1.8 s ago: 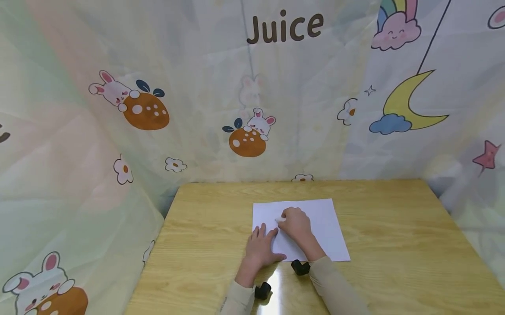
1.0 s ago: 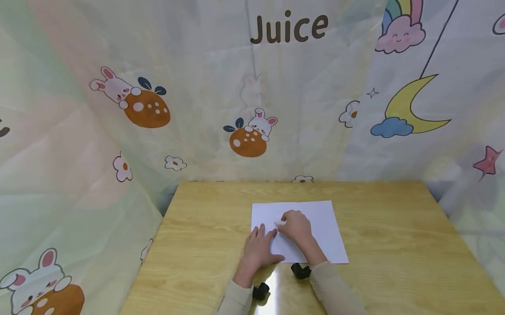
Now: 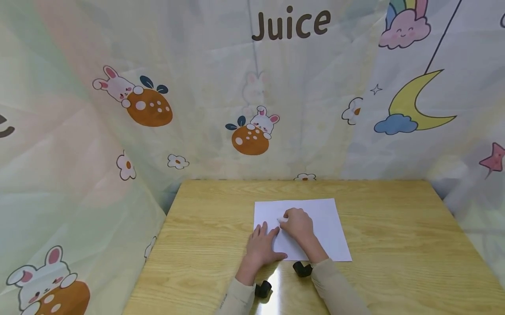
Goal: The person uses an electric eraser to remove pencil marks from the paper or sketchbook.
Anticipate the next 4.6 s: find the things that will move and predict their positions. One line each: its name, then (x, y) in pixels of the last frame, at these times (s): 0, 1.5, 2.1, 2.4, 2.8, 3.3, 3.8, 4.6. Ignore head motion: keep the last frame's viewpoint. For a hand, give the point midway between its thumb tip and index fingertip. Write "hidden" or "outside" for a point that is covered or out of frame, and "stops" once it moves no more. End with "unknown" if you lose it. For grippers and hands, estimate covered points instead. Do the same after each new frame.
white electric eraser: (283, 220) (285, 219) (288, 222) (313, 229) (324, 234) (321, 234) (319, 229) (319, 230)
right hand: (285, 223) (288, 222) (291, 224) (313, 231) (327, 240) (323, 237) stops

